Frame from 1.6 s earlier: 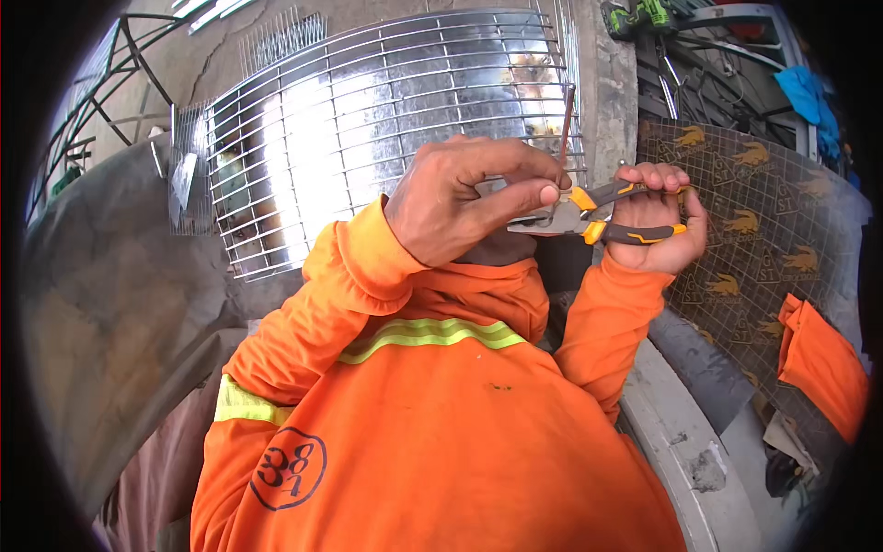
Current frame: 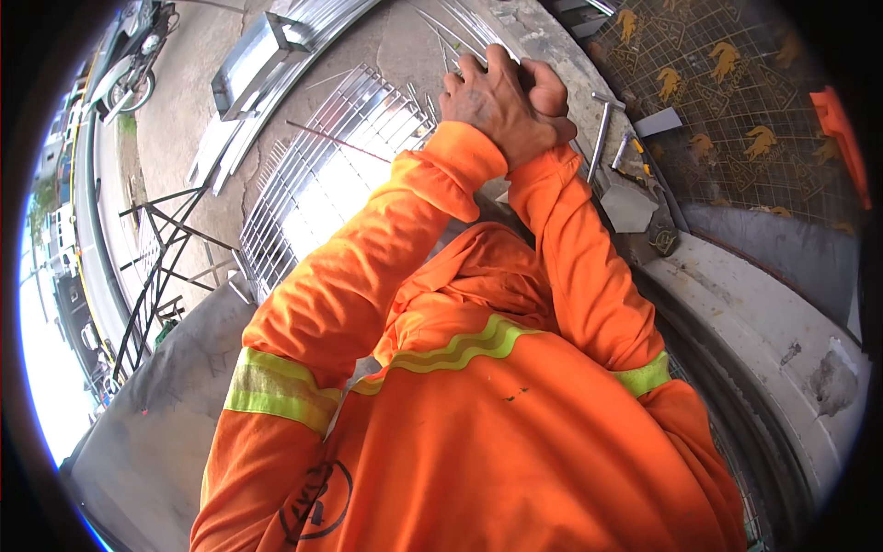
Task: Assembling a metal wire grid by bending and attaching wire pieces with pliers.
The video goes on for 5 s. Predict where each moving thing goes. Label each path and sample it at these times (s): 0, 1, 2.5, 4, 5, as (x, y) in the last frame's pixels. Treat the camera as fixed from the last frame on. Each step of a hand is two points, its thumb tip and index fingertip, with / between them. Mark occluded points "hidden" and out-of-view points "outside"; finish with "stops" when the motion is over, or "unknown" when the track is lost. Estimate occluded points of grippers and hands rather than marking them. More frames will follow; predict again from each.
yellow and black pliers: hidden (578, 152) (634, 146) (626, 164) (635, 151)
short hooked wire piece: (339, 142) (424, 133) (403, 124) (412, 184) (441, 122)
left hand: (551, 127)/(497, 77) (356, 151)/(386, 144) (339, 130)/(355, 117) (396, 234)/(362, 198) (407, 202)/(405, 153)
right hand: (522, 70)/(505, 81) (604, 86)/(541, 63) (616, 67)/(583, 28) (596, 167)/(584, 142) (336, 83)/(347, 58)

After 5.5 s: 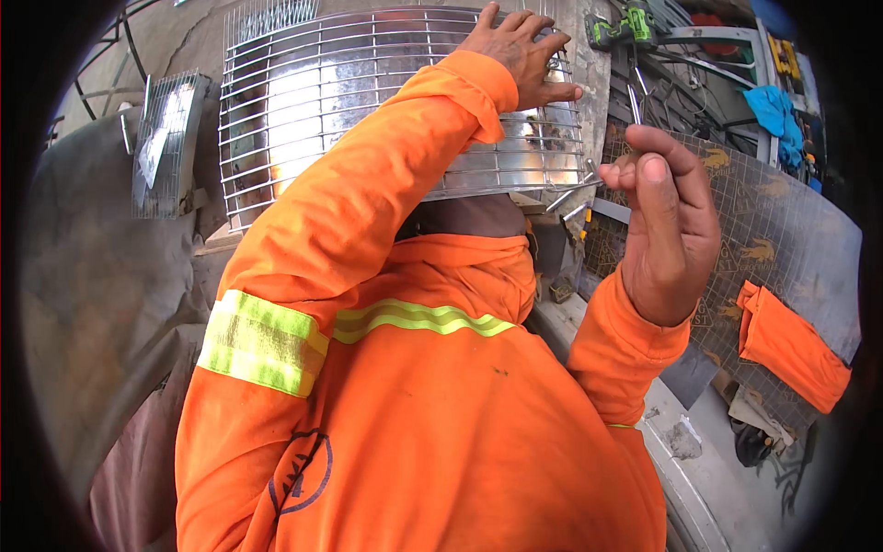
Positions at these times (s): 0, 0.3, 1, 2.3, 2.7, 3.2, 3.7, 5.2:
short hooked wire piece: (579, 186) (596, 204) (518, 239) (509, 246) (504, 236) (520, 247) (530, 249) (513, 245)
left hand: (576, 93)/(559, 32) (577, 92)/(562, 34) (575, 87)/(558, 29) (569, 86)/(554, 29) (558, 78)/(555, 35) (522, 183)/(535, 170) (530, 181)/(539, 172) (522, 242)/(518, 255)
right hand: (643, 167)/(625, 133) (669, 248)/(663, 219) (551, 271)/(554, 249) (511, 260)/(503, 255) (499, 255)/(494, 253) (507, 271)/(497, 273) (524, 271)/(506, 278) (575, 231)/(557, 232)

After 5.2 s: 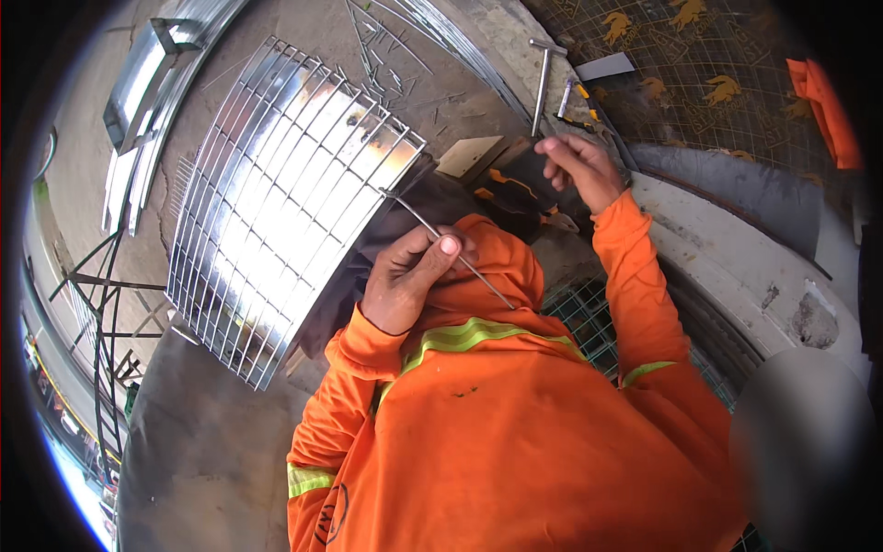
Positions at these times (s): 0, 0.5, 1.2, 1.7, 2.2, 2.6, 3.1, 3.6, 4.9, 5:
yellow and black pliers: (584, 94) (584, 94) (585, 134) (547, 150) (299, 330) (342, 317) (312, 350) (301, 341) (311, 324) (332, 312)
short hooked wire piece: (447, 246) (467, 239) (462, 247) (467, 244) (480, 233) (483, 230) (486, 229) (482, 229) (483, 242) (480, 238)
left hand: (449, 239)/(466, 246) (472, 235)/(493, 250) (470, 247)/(492, 256) (478, 253)/(499, 249) (486, 244)/(510, 252) (492, 249)/(512, 259) (490, 242)/(513, 246) (490, 244)/(510, 242) (496, 268)/(503, 262) (495, 262)/(503, 264)
right hand: (550, 142)/(538, 153) (573, 125)/(562, 137) (612, 122)/(607, 133) (628, 141)/(627, 158) (574, 249)/(562, 257) (583, 243)/(587, 236) (588, 252)/(592, 296) (573, 231)/(578, 273) (585, 237)/(592, 225) (586, 231)/(607, 223)

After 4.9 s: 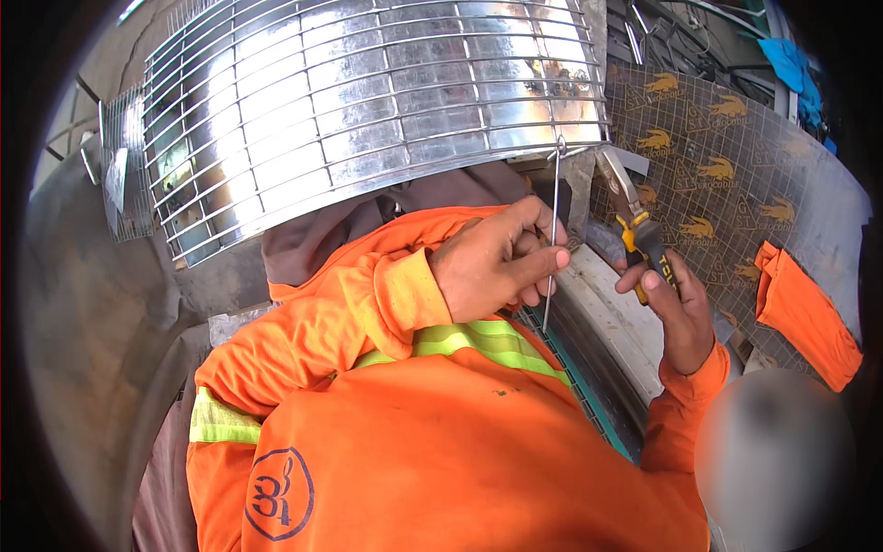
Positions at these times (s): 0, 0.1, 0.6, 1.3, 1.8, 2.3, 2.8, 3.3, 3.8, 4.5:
yellow and black pliers: (637, 225) (631, 225) (585, 221) (553, 218) (547, 221) (580, 237) (589, 293) (600, 79) (611, 73) (636, 112)
short hooked wire piece: (555, 232) (548, 227) (537, 229) (521, 225) (517, 220) (508, 196) stops
left hand: (565, 259)/(555, 256) (559, 253)/(548, 258) (545, 263)/(530, 271) (527, 262)/(520, 259) (524, 261)/(513, 257) (495, 259)/(450, 237) (554, 304)/(590, 264) (649, 29)/(633, 12) outside/(664, 0) (682, 67)/(653, 20)
right hand: (651, 270)/(633, 264) (634, 266)/(627, 268) (583, 267)/(587, 255) (581, 245)/(538, 238) (573, 245)/(533, 246) (596, 283)/(596, 287) (634, 360)/(634, 277) (516, 248)/(512, 231) (502, 233)/(510, 223) (511, 235)/(514, 225)

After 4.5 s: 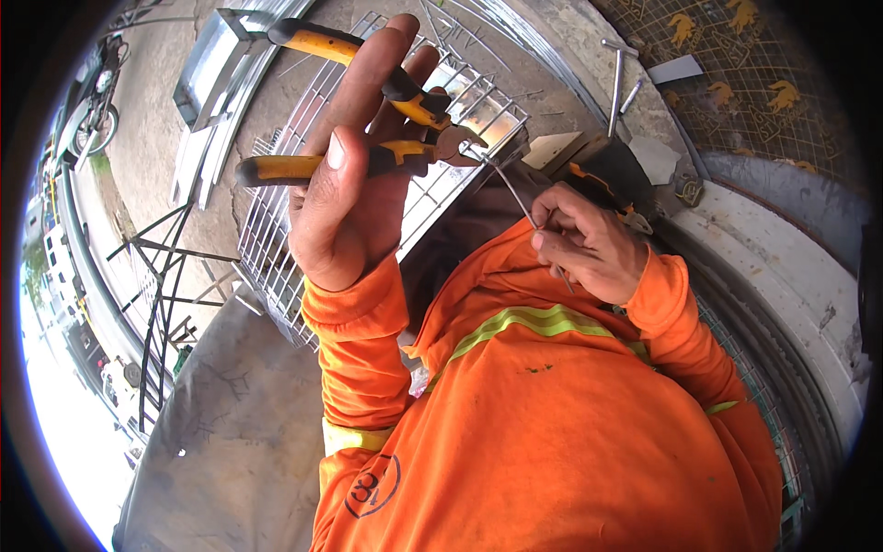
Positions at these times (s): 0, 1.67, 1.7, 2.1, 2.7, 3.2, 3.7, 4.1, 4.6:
yellow and black pliers: (411, 131) (431, 128) (431, 128) (430, 111) (430, 108) (435, 112) (417, 116) (434, 111) (428, 118)
short hooked wire piece: (524, 210) (529, 224) (530, 226) (532, 225) (530, 223) (530, 224) (542, 211) (551, 191) (542, 190)
left hand: (306, 145)/(370, 31) (382, 75)/(357, 31) (374, 74)/(356, 33) (365, 55)/(368, 8) (372, 50)/outside (360, 40)/outside (332, 54)/(344, 38) (365, 26)/(359, 9) (361, 37)/(349, 21)
right hand: (539, 242)/(540, 230) (544, 249)/(548, 236) (544, 252)/(548, 238) (546, 248)/(548, 233) (546, 249)/(549, 233) (546, 249)/(548, 234) (558, 237)/(561, 224) (581, 194)/(575, 192) (565, 202)/(561, 206)

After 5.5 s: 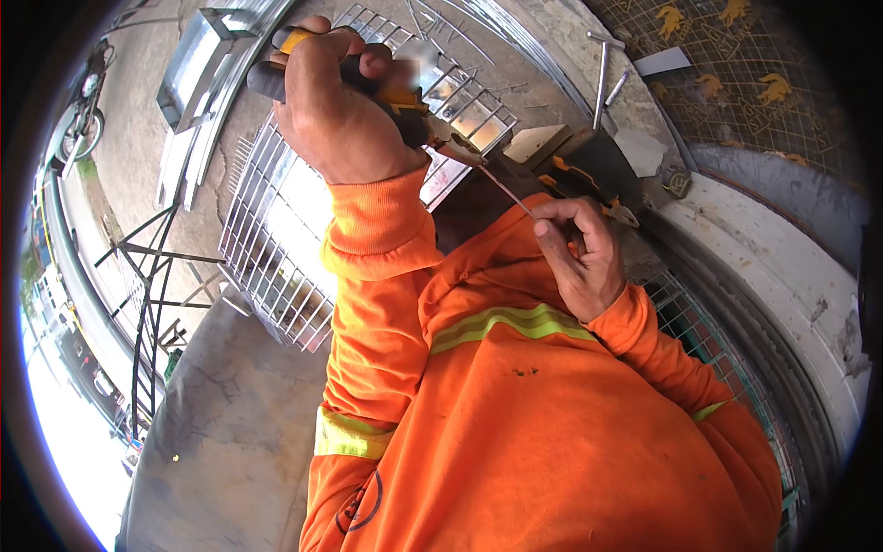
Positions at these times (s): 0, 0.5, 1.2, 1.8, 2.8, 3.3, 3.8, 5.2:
yellow and black pliers: (406, 113) (413, 114) (414, 94) (391, 111) (299, 230) (306, 227) (318, 204) hidden
short hooked wire piece: (521, 206) (514, 213) (465, 194) (599, 144) (589, 97) hidden hidden hidden
left hand: (342, 40)/(334, 21) (313, 47)/(327, 12) (314, 14)/(336, 11) (296, 19)/(306, 1) (221, 194)/(256, 146) (225, 189)/(255, 139) (231, 174)/(267, 131) (234, 270)/(241, 265)
right hand: (542, 228)/(543, 222) (530, 235)/(530, 225) (449, 227)/(446, 224) (622, 169)/(615, 159) (594, 108)/(597, 102) (563, 71)/(568, 67) (515, 161)/(485, 133) (417, 36)/(438, 28)

